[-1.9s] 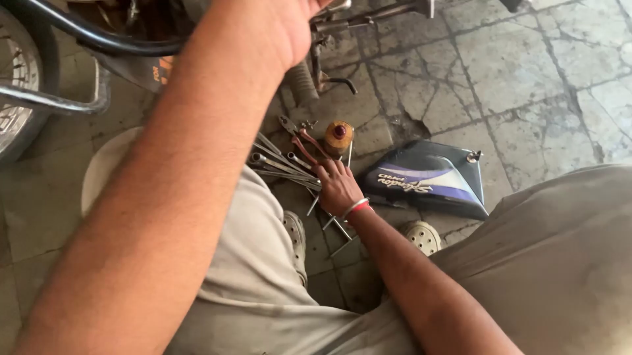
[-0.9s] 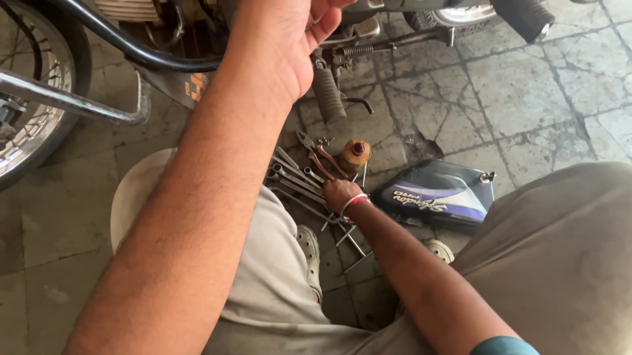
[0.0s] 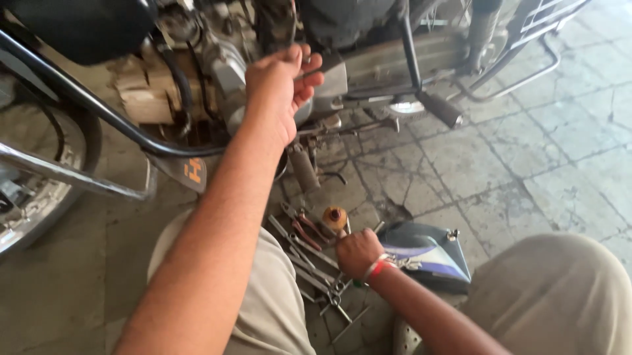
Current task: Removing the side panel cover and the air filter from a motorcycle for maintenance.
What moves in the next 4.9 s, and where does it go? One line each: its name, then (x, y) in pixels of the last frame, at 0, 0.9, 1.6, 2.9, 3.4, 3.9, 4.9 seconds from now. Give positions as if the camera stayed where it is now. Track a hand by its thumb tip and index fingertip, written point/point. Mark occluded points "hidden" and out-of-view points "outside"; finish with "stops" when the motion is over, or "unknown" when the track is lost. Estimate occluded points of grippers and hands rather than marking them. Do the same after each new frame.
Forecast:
metal T-handle socket wrench: (341, 251) (488, 159) (492, 139) (494, 105) (489, 102) (484, 100) (514, 103)
left hand: (298, 49)/(307, 50) (347, 28)/(362, 35) (371, 9)/(390, 22) outside outside (383, 59)/(389, 71) (323, 67)/(272, 63)
right hand: (344, 250)/(347, 246) (539, 195)/(510, 198) (550, 185)/(528, 182) (557, 139)/(495, 129) (538, 139)/(483, 131) (511, 142)/(460, 120) (549, 152)/(488, 126)

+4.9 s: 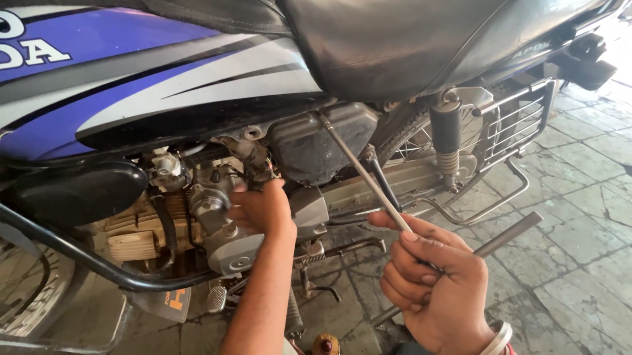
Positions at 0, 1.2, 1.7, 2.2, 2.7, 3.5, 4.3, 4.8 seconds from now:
metal T-handle socket wrench: (384, 201) (388, 200) (350, 196) (374, 216) (375, 213) (374, 212) (373, 201) (381, 204)
left hand: (278, 183)/(239, 185) (270, 170)/(228, 145) (467, 214)/(437, 195) (519, 269)/(481, 280) (530, 268)/(484, 295) (529, 255)/(487, 294) (515, 264)/(489, 296) (337, 176)/(356, 175)
right hand: (414, 232)/(375, 218) (416, 231)/(385, 218) (393, 231)/(378, 214) (432, 247)/(370, 223) (444, 241)/(397, 219) (455, 243)/(421, 210) (433, 238)/(393, 218) (398, 243)/(385, 216)

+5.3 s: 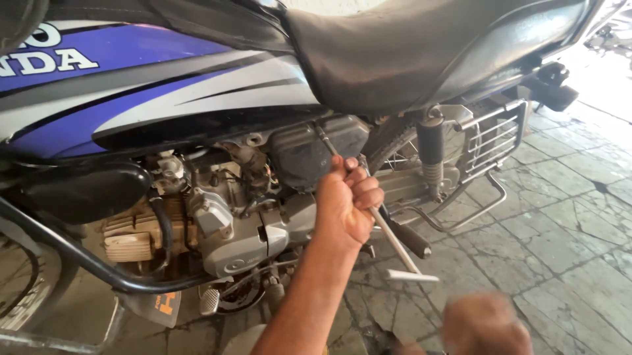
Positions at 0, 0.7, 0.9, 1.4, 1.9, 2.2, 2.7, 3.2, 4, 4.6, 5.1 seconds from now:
metal T-handle socket wrench: (382, 224) (384, 210) (382, 207) (383, 202) (380, 203) (373, 202) (368, 202) (369, 205) (370, 210) (368, 203) (367, 204)
left hand: (338, 152)/(349, 166) (336, 139)/(346, 154) (337, 139)/(347, 153) (334, 132)/(344, 146) (330, 135)/(339, 147) (323, 133)/(332, 146) (322, 134)/(327, 146) (320, 132)/(326, 143) (315, 132)/(323, 143) (314, 131)/(323, 140) (311, 129)/(320, 139)
right hand: (395, 263)/(406, 225) (408, 259)/(433, 233) (412, 262)/(417, 243) (421, 248)/(439, 240) (431, 250)/(453, 243) (412, 243)/(431, 226) (416, 246)/(449, 242) (399, 249)/(417, 237) (407, 267)/(422, 266) (403, 265)/(422, 256) (416, 261)/(416, 263)

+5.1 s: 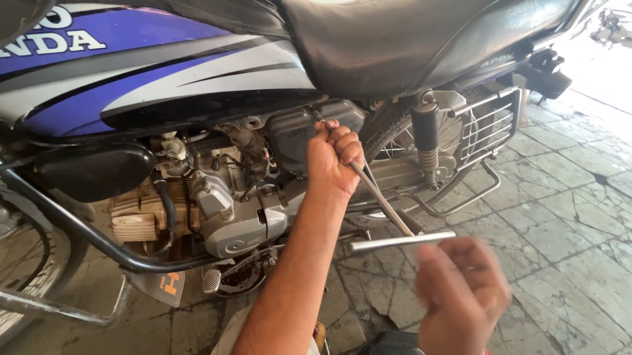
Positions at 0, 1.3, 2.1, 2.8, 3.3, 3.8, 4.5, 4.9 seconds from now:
right hand: (422, 250)/(423, 252) (407, 243)/(413, 239) (399, 242)/(410, 240) (397, 243)/(408, 232) (396, 254)/(411, 244) (409, 248)/(419, 267) (417, 224)/(369, 251) (418, 252)/(399, 220)

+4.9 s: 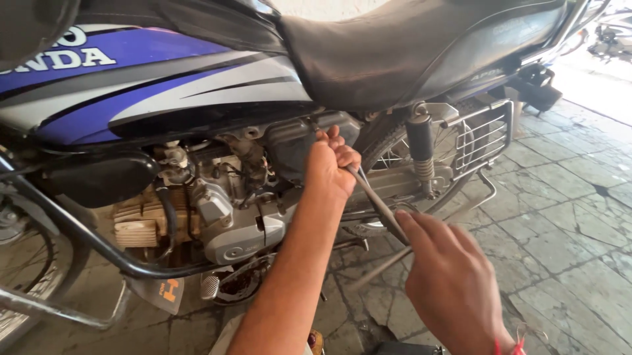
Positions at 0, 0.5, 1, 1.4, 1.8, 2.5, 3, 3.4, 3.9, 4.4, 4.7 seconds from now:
metal T-handle socket wrench: (373, 197) (371, 201) (349, 196) (366, 193) (364, 191) (387, 203) (399, 201) (398, 200) (396, 198) (384, 196) (364, 186)
left hand: (324, 126)/(334, 129) (325, 131)/(332, 132) (302, 133)/(303, 134) (298, 128)/(303, 121) (304, 118)/(303, 118) (299, 125)/(298, 124) (294, 116)/(290, 118) (290, 114)/(288, 117) (292, 111)/(288, 112) (311, 123)/(307, 124) (304, 133)/(308, 134)
right hand: (419, 248)/(400, 217) (392, 286)/(374, 298) (360, 233)/(354, 226) (375, 220)/(375, 213) (375, 224)/(383, 210) (411, 236)/(413, 225) (421, 235)/(422, 229) (424, 236)/(425, 228) (420, 235)/(422, 228) (412, 227)/(404, 224) (390, 213)/(382, 213)

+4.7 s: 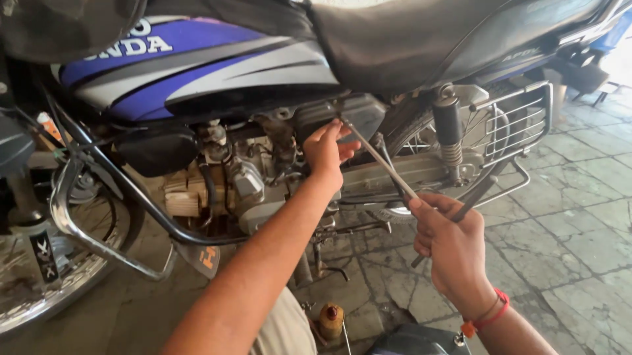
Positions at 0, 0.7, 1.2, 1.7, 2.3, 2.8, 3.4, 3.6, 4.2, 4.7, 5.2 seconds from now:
metal T-handle socket wrench: (395, 177) (397, 173) (394, 170) (405, 174) (420, 174) (409, 162) (409, 158) (406, 156) (398, 158) (407, 166) (400, 172)
left hand: (340, 123)/(345, 125) (348, 115)/(349, 112) (344, 118)/(345, 113) (370, 117)/(381, 119) (370, 107)/(378, 111) (364, 100)/(372, 106) (364, 94)/(371, 99) (362, 94)/(369, 98) (358, 96)/(363, 98) (358, 99)/(364, 100) (356, 102)/(362, 106)
right hand: (417, 203)/(411, 203) (412, 192)/(401, 194) (408, 188)/(399, 191) (405, 199)/(406, 170) (447, 216)/(450, 196) (421, 199)/(430, 177) (423, 200)/(417, 204) (426, 215)/(422, 208) (413, 210)/(413, 192) (443, 207)/(405, 227) (426, 220)/(422, 222)

